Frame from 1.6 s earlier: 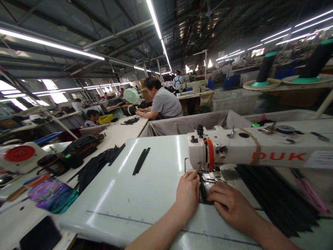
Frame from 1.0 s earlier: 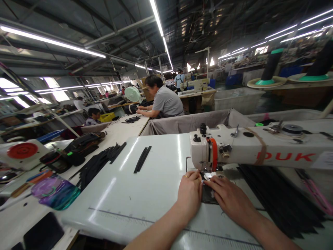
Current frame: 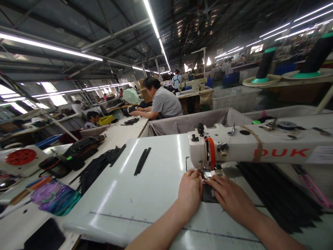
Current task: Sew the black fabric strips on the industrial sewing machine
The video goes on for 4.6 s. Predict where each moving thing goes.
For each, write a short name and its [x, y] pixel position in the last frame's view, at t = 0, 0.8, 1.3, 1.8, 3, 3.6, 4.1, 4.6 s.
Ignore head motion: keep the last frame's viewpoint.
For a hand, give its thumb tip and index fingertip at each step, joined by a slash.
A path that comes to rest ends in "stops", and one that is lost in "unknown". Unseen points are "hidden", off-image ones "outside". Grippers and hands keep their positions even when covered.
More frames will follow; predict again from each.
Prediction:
black fabric strip: [202, 176] [180, 153] [136, 163] stops
black fabric strip: hidden hidden [217, 185] [205, 192] [211, 207] [209, 200] [203, 186] [201, 177]
left hand: [203, 179]/[205, 184] [185, 166]/[189, 171] [212, 182]/[211, 187] [201, 179]/[203, 179] [203, 181]/[203, 185] [200, 182]/[204, 185] [201, 181]/[205, 183] [202, 180]/[205, 185]
right hand: [218, 189]/[205, 182] [234, 179]/[225, 175] unknown

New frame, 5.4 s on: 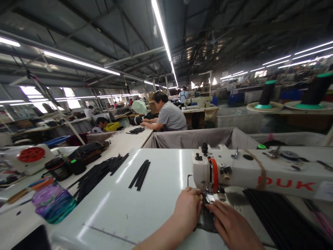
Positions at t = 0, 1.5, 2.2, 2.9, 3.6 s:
black fabric strip: [203, 198] [208, 228] [208, 220] [205, 205] [203, 200]
left hand: [201, 199]/[204, 203] [206, 216]/[206, 216] [204, 207]/[207, 209] [203, 206]/[207, 208] [204, 206]/[208, 206]
right hand: [219, 214]/[207, 206] [214, 222]/[206, 217] [215, 219]/[206, 212] [215, 222]/[209, 224] [215, 217]/[205, 211]

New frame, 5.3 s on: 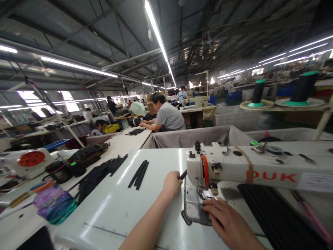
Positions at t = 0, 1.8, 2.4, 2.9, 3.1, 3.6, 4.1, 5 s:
black fabric strip: [183, 176] [141, 180] stops
black fabric strip: hidden hidden [201, 219] [195, 208] [203, 221] [206, 224] [205, 221] [200, 204]
left hand: [181, 182]/[183, 178] [171, 176]/[176, 175] [205, 209]/[203, 214] [197, 193]/[199, 195] [189, 191]/[193, 183] [199, 201]/[203, 203] [199, 201]/[202, 207] [198, 201]/[202, 206]

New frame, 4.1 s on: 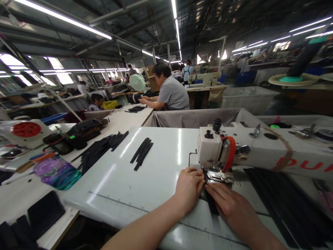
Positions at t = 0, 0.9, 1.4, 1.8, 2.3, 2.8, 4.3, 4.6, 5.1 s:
black fabric strip: [210, 199] [207, 183] [206, 175] [205, 175] [206, 175] [204, 172] [209, 210] [209, 210] [211, 207]
left hand: [205, 180]/[207, 185] [204, 181]/[206, 185] [205, 180]/[208, 185] [206, 180]/[208, 180] [206, 180]/[208, 178] [200, 170]/[203, 172] [206, 187]/[209, 185] [206, 186]/[208, 184] [206, 183]/[207, 183]
right hand: [218, 195]/[205, 187] [220, 194]/[209, 194] [219, 188]/[207, 180] [219, 188]/[207, 180] [221, 188]/[208, 181] [221, 189]/[208, 181] [213, 190]/[208, 183] [213, 190]/[208, 183] [218, 189]/[209, 184]

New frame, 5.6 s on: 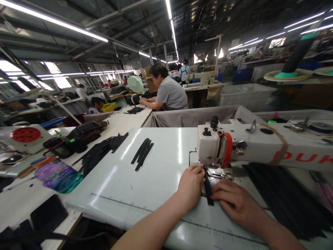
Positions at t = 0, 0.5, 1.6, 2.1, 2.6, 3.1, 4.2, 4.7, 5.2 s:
black fabric strip: [208, 187] [206, 174] [206, 174] [185, 158] [154, 160] stops
black fabric strip: hidden hidden hidden hidden [225, 220] [211, 201] [209, 194] [207, 181] [205, 172]
left hand: [205, 177]/[208, 177] [206, 178]/[208, 181] [206, 180]/[207, 183] [193, 172]/[189, 161] [209, 177]/[205, 177] [205, 178]/[205, 182] [205, 176]/[207, 181] stops
right hand: [220, 194]/[212, 200] [220, 185]/[208, 181] [220, 187]/[208, 182] [265, 177]/[266, 176] [215, 199]/[204, 198] [219, 196]/[203, 187] [218, 194]/[205, 186] [220, 194]/[210, 194] [218, 186]/[206, 176]

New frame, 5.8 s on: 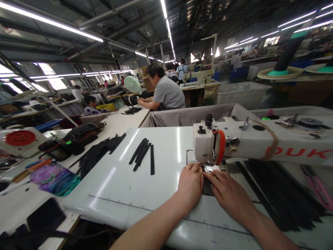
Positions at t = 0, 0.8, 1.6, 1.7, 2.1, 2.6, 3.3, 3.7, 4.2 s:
black fabric strip: [202, 169] [203, 169] [172, 168] [190, 193] [209, 205] [210, 204] [207, 190] [204, 180] [203, 170]
left hand: [203, 174]/[205, 173] [203, 173]/[203, 176] [195, 165]/[195, 168] [199, 171]/[198, 176] [205, 185]/[204, 185] [205, 181]/[206, 185] [202, 177]/[206, 181] stops
right hand: [215, 184]/[204, 174] [215, 184]/[204, 175] [214, 184]/[204, 176] [213, 184]/[203, 176] [211, 185]/[204, 180] [210, 185]/[204, 180] [216, 191]/[208, 192] [215, 189]/[207, 190] [213, 182]/[204, 176]

